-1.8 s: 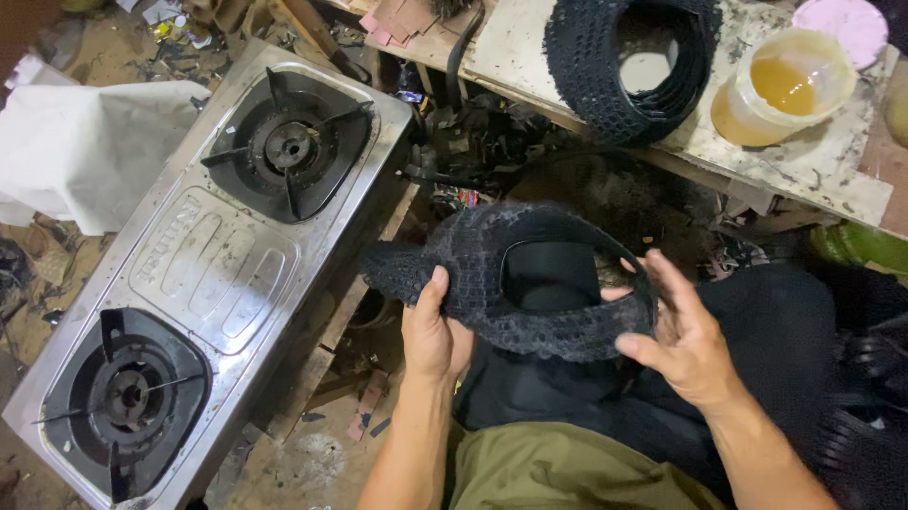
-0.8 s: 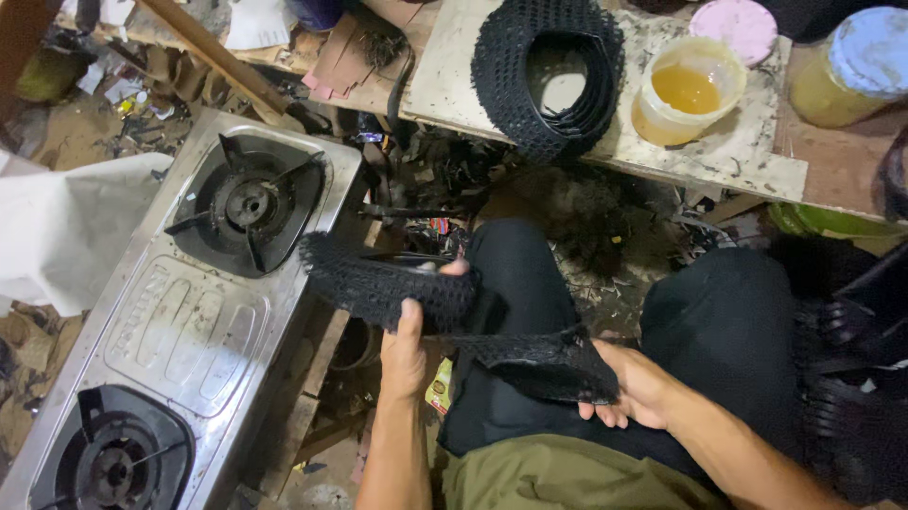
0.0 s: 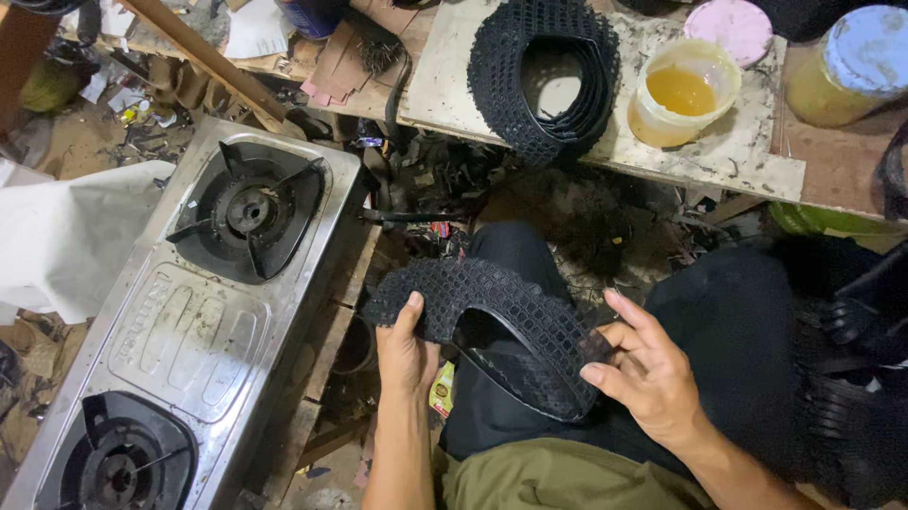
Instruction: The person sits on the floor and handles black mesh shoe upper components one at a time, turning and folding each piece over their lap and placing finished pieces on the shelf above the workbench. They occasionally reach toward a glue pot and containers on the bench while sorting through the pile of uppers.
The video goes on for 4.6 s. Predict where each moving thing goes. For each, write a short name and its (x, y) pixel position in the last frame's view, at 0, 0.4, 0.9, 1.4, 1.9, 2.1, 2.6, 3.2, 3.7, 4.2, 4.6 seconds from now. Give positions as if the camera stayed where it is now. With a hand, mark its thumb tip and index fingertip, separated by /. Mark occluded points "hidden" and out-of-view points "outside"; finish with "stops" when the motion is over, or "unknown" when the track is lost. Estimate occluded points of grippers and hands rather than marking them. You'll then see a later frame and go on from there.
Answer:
black mesh shoe upper: (518, 333) (523, 336) (521, 291) (613, 304) (771, 363) (781, 343) (781, 343) hidden hidden hidden hidden
black mesh shoe upper: (402, 297) (400, 297) (415, 303) (401, 296) (476, 301) (530, 314) (569, 311) (643, 271) (727, 376) stops
black mesh shoe upper: hidden hidden hidden hidden hidden hidden (499, 285) (449, 296) (529, 313) (550, 328) (557, 306)
left hand: (417, 298)/(412, 275) (416, 299)/(415, 278) (424, 306)/(428, 279) (395, 298)/(395, 280) (496, 325)/(495, 310) (546, 348)/(546, 332) (520, 339)/(536, 342) (462, 335)/(470, 304) (515, 354)/(535, 337) (554, 380)/(564, 343) (464, 348)/(446, 305)
right hand: (591, 373)/(610, 296) (593, 372)/(618, 304) (579, 369)/(559, 340) (690, 387)/(685, 337) (758, 434)/(773, 375) (698, 427)/(713, 366) (656, 368)/(672, 328) (820, 345)/(814, 281) (595, 353)/(606, 297) (625, 333)/(616, 285) (697, 326)/(662, 285)

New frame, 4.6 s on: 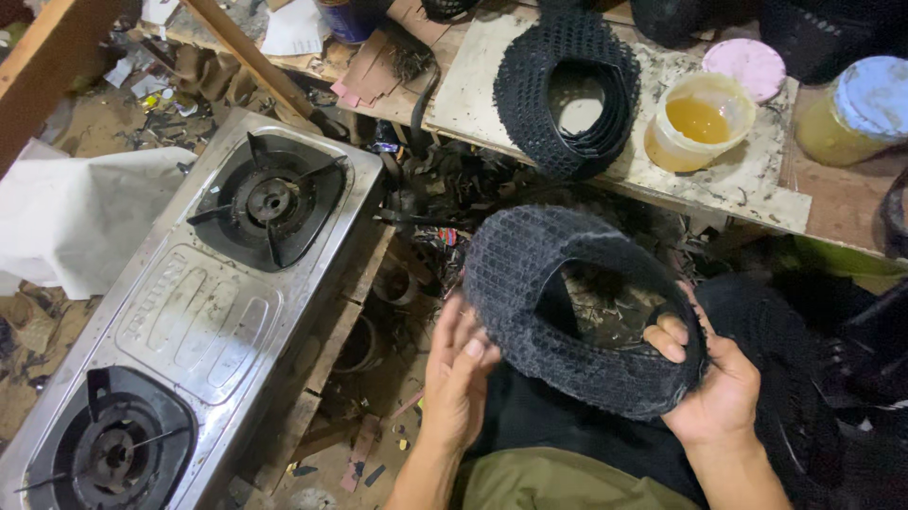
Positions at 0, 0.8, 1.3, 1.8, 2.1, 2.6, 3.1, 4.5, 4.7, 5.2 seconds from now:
black mesh shoe upper: (773, 354) (773, 354) (773, 354) (773, 354) (773, 354) hidden hidden (720, 352) (747, 369) (794, 380)
black mesh shoe upper: (575, 312) (575, 322) (590, 317) (531, 327) (519, 265) (609, 62) hidden hidden hidden hidden
black mesh shoe upper: (897, 215) (897, 215) (897, 215) (897, 215) (897, 215) (897, 215) (897, 215) (897, 215) (897, 215) outside
left hand: (479, 345)/(463, 302) (487, 342)/(468, 297) (538, 367)/(539, 332) (519, 362)/(510, 333) (469, 343)/(474, 316) (490, 353)/(498, 328) (509, 327)/(514, 305) (619, 293)/(636, 298) (634, 317)/(649, 316) (653, 328)/(658, 310)
right hand: (714, 341)/(680, 299) (693, 348)/(686, 303) (658, 378)/(673, 336) (585, 390)/(597, 334) (589, 371)/(620, 328) (585, 192)/(567, 138) (662, 239)/(660, 175) (742, 460)/(735, 411) (749, 458)/(752, 403) (887, 270)/outside

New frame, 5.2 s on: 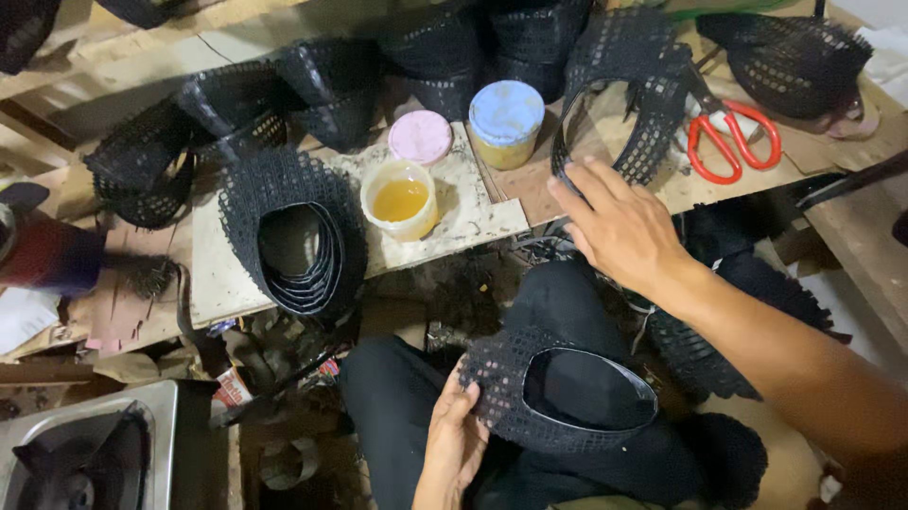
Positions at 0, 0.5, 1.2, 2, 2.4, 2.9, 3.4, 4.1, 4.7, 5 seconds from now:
black mesh shoe upper: (556, 390) (514, 378) (518, 377) (533, 390) (518, 369) (526, 368) (541, 389) (522, 384) (496, 365) (463, 354)
black mesh shoe upper: (624, 96) (615, 290) (531, 359) (546, 378) (530, 361) (535, 360) (551, 379) (534, 374) (511, 360) (485, 347)
left hand: (473, 383)/(476, 355) (440, 358)/(456, 344) (436, 351)/(451, 341) (447, 346)/(448, 335) (431, 349)/(450, 333) (449, 358)/(444, 367) (478, 400)/(459, 406) (435, 370)/(424, 359) (481, 395)/(487, 382) (444, 396)/(451, 369)
right hand: (572, 229)/(556, 181) (694, 387)/(668, 351) (635, 439)/(592, 416) (647, 437)/(622, 422) (627, 412)/(589, 392) (626, 436)/(591, 404) (649, 433)/(632, 410) (619, 439)/(603, 407) (569, 409)/(567, 368) (581, 379)/(588, 319)

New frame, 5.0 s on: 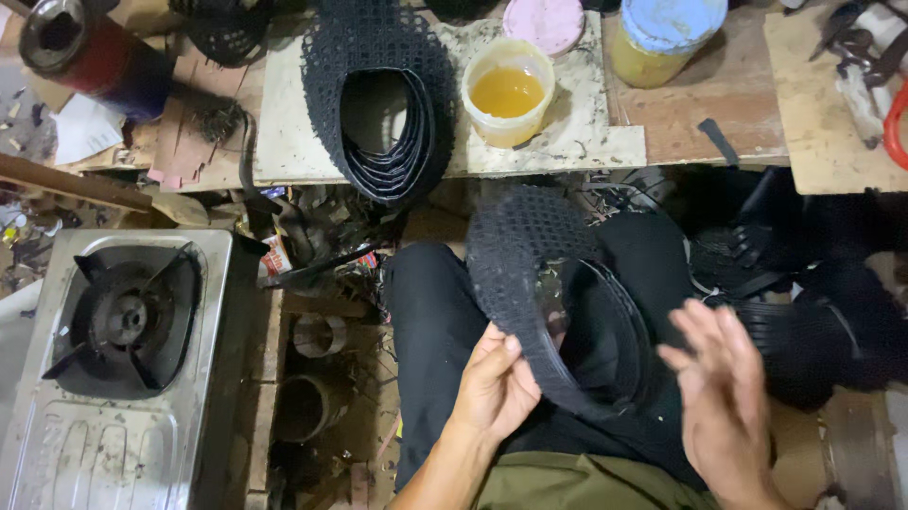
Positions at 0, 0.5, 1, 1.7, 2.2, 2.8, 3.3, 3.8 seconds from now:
black mesh shoe upper: (553, 305) (590, 328) (567, 331) stops
black mesh shoe upper: (560, 297) (603, 321) (604, 323) (612, 322) (611, 315) (615, 314) (626, 313) (625, 318)
left hand: (515, 342)/(528, 315) (563, 363)/(564, 345) (558, 361)/(560, 351) (554, 356)/(555, 340) (549, 344)/(554, 328) (561, 361)/(553, 334) (567, 374)/(561, 348) (561, 370)/(555, 345)
right hand: (688, 372)/(713, 304) (604, 388)/(660, 321) (628, 370)/(637, 322) (635, 366)/(644, 325) (636, 361)/(653, 318) (655, 367)/(668, 320) (661, 356)/(663, 320) (659, 366)/(664, 327)

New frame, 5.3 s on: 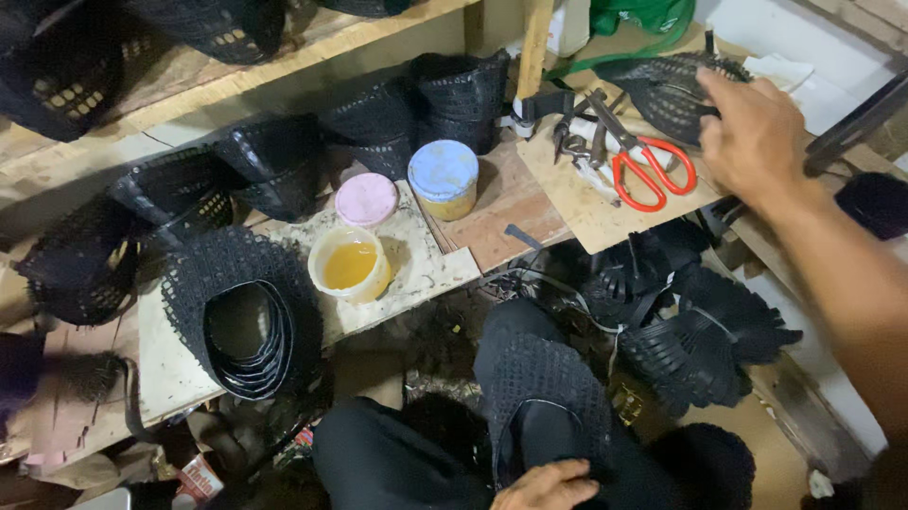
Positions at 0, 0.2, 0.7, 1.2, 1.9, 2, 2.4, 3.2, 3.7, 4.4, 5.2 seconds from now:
black mesh shoe upper: (546, 404) (540, 406) (565, 419) (549, 430) (549, 430) (542, 424) (531, 405) (491, 214) stops
black mesh shoe upper: (550, 390) (543, 392) (567, 405) (546, 421) (546, 421) (534, 412) (521, 400) (472, 215) stops
black mesh shoe upper: (678, 92) (676, 91) (591, 271) (543, 310) (393, 376) (400, 387) (398, 391) (305, 440) (184, 312) (226, 280) hidden
nested stack of black mesh uppers: (241, 315) (241, 315) (241, 315) (241, 315) (241, 315) (241, 315) (241, 315) (241, 315) (241, 315) (235, 301) (355, 471)
left hand: (571, 493)/(586, 490) (553, 494)/(557, 469) outside/(608, 508) (535, 468)/(509, 419) (346, 419)/(358, 391) (346, 420)/(355, 397) (333, 439)/(339, 433) outside (300, 433)/(275, 429) (292, 360)/(245, 316) outside
right hand: (709, 124)/(707, 81) (707, 197)/(696, 169) (660, 346)/(691, 309) (632, 377)/(642, 316) (580, 494)/(557, 452) outside/(548, 478) (585, 504)/(571, 434) (539, 306)/(534, 253) (541, 423)/(525, 381) (531, 444)/(510, 408) (462, 425)/(450, 379)

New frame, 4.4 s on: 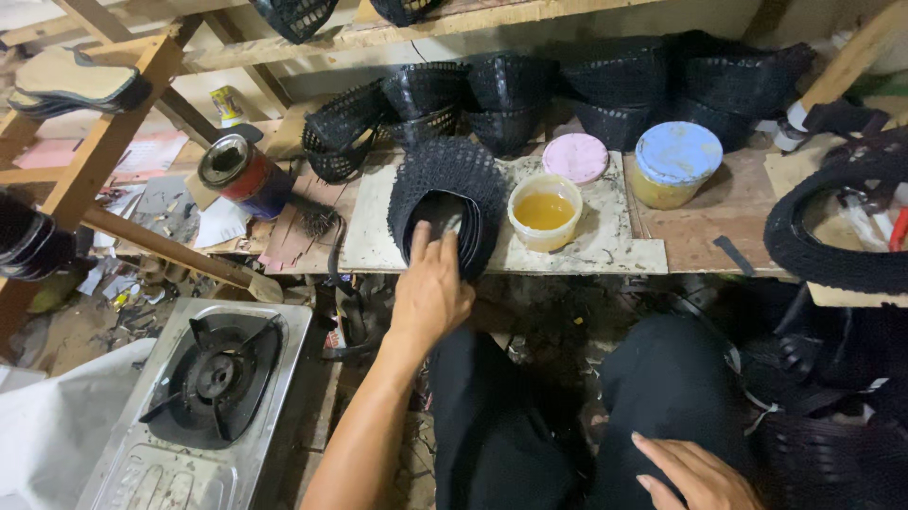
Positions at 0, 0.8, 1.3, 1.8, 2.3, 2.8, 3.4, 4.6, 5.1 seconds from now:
nested stack of black mesh uppers: (445, 213) (473, 404) (480, 420) (510, 416) (499, 432) (504, 467) (499, 509) outside (511, 435)
left hand: (467, 284)/(448, 228) (386, 441)/(417, 442) (398, 444)/(425, 439) (421, 445)/(443, 454) (399, 463)/(443, 481) (398, 489)/(425, 470) outside/(437, 489) outside (433, 507)/(445, 473)
right hand: (644, 481)/(634, 433) (608, 424)/(616, 374) (602, 447)/(614, 399) (623, 431)/(629, 398) outside/(616, 453) outside/(629, 412) outside/(641, 489) outside/(672, 501) (691, 459)/(697, 399)

